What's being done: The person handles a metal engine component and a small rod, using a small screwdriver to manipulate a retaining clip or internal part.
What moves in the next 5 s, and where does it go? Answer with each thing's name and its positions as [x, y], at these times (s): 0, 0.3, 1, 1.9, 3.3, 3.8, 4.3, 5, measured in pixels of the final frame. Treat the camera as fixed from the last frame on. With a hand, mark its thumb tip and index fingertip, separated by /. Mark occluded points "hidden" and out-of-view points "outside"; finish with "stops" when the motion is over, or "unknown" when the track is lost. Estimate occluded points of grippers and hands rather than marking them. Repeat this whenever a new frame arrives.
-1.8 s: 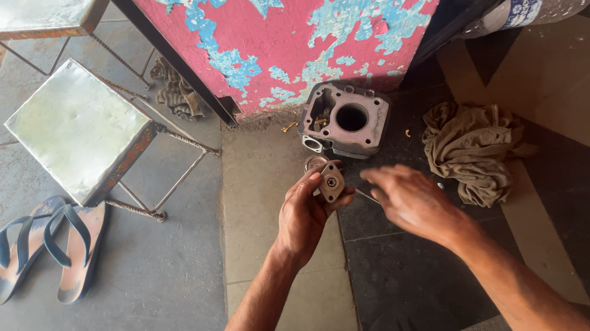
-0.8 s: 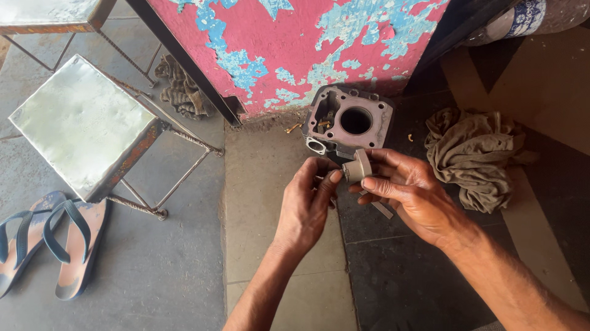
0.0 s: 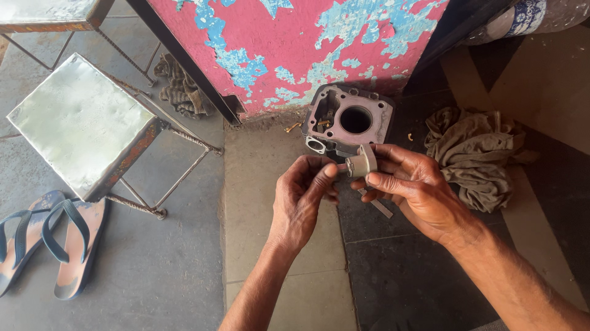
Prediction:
metal chain tensioner with oval flange: [360, 164] [358, 168] [357, 165] [335, 170] [334, 178] stops
small dark screw: hidden hidden hidden [360, 191] [362, 170] [348, 176] stops
left hand: [332, 167]/[335, 168] [338, 174]/[337, 163] [337, 176]/[336, 162] [350, 181]/[336, 150] [319, 178]/[333, 162] [322, 178]/[335, 164] [327, 181]/[336, 165] [327, 179]/[337, 163]
right hand: [372, 176]/[359, 152] [369, 176]/[358, 155] [364, 175]/[357, 152] [368, 171]/[355, 160] [366, 177]/[356, 161] [355, 182]/[353, 173] [350, 185]/[353, 174] [353, 186]/[350, 170]

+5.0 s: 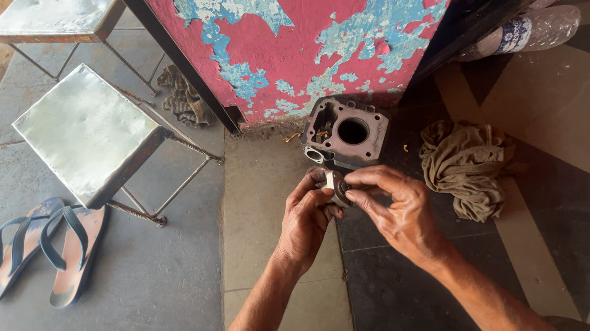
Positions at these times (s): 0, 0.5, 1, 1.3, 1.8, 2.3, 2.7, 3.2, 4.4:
left hand: [325, 191]/[334, 176] [328, 193]/[336, 175] [330, 195]/[338, 176] [331, 194]/[336, 174] [335, 193]/[338, 175] stops

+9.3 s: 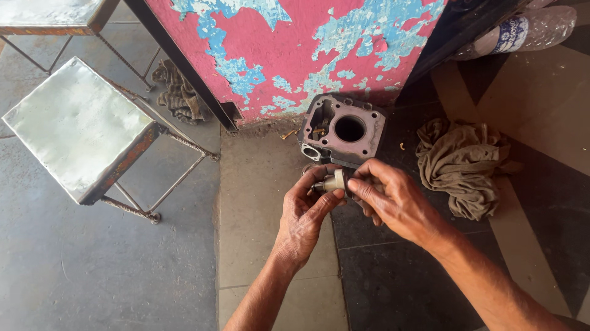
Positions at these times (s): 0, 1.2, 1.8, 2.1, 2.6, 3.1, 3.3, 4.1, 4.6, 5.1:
metal chain tensioner with oval flange: [336, 182] [332, 182] [333, 183] [334, 182] [335, 183] [335, 183] [336, 184] [328, 186] [311, 182] [305, 184]
small dark screw: hidden hidden hidden hidden hidden hidden hidden [381, 196] [371, 207] [371, 207]
green-handled screwdriver: hidden hidden hidden hidden hidden [486, 225] [486, 225] [486, 225] [486, 225] [439, 223]
left hand: [341, 192]/[339, 170] [331, 183]/[335, 170] [332, 184]/[333, 170] [332, 183]/[334, 170] [332, 184]/[335, 171] [333, 184]/[335, 172] [334, 185]/[337, 173] [314, 178]/[324, 171] [299, 171]/[305, 172] [287, 176]/[299, 173]
right hand: [350, 184]/[352, 188] [355, 185]/[354, 182] [351, 187]/[348, 181] [356, 186]/[350, 179] [356, 179]/[350, 179] [355, 183]/[349, 181] [354, 190]/[351, 183] [382, 203]/[374, 194] [497, 223]/[483, 197] [481, 225]/[469, 212]

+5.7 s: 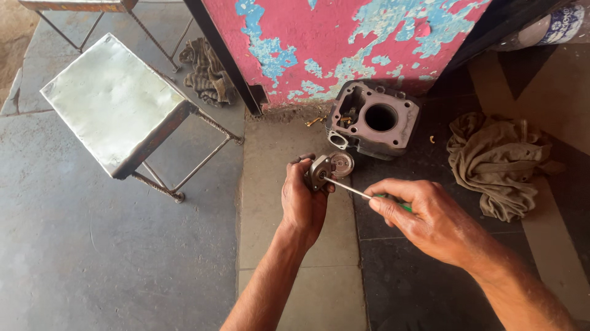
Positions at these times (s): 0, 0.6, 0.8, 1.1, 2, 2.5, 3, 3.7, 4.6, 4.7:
metal chain tensioner with oval flange: [319, 172] [321, 169] [321, 169] [322, 169] [330, 161] [327, 162] [325, 159] [324, 159] [334, 152] [333, 151]
green-handled screwdriver: [372, 198] [382, 201] [379, 199] [378, 196] [379, 194] [370, 195] [373, 193] [376, 198] [391, 182] [394, 178]
left hand: [302, 163]/[312, 155] [323, 180]/[323, 161] [323, 175]/[325, 162] [309, 162]/[316, 156] [317, 157]/[333, 150] [323, 157]/[331, 154] [322, 155]/[330, 149] [320, 155]/[329, 148] [325, 144]/[336, 138] [326, 144]/[337, 140]
right hand: [367, 201]/[365, 194] [375, 192]/[359, 206] [366, 207]/[362, 192] [362, 207]/[357, 187] [365, 207]/[357, 208] [363, 206]/[357, 216] [365, 206]/[360, 209] [369, 199]/[363, 212] [367, 194]/[372, 190] [371, 189]/[373, 191]

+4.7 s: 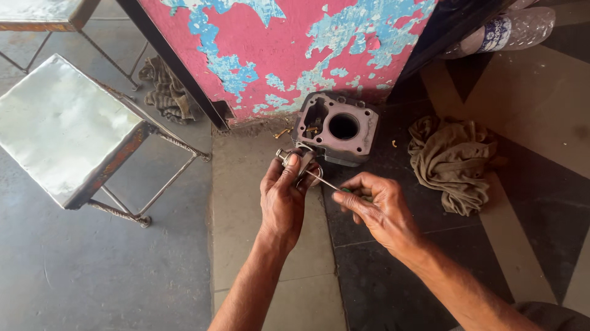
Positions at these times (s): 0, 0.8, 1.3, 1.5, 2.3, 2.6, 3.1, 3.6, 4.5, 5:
left hand: [291, 157]/[303, 152] [295, 162]/[304, 155] [294, 160]/[305, 153] [294, 160]/[305, 151] [295, 158]/[304, 149] [297, 159]/[301, 148] [298, 160]/[293, 147] [295, 157]/[286, 144] [296, 158]/[290, 146] [296, 158]/[290, 148]
right hand: [338, 197]/[341, 198] [343, 196]/[346, 195] [344, 191]/[349, 196] [342, 201]/[349, 195] [347, 191]/[345, 209] [345, 192]/[344, 211] [343, 201]/[344, 210] stops

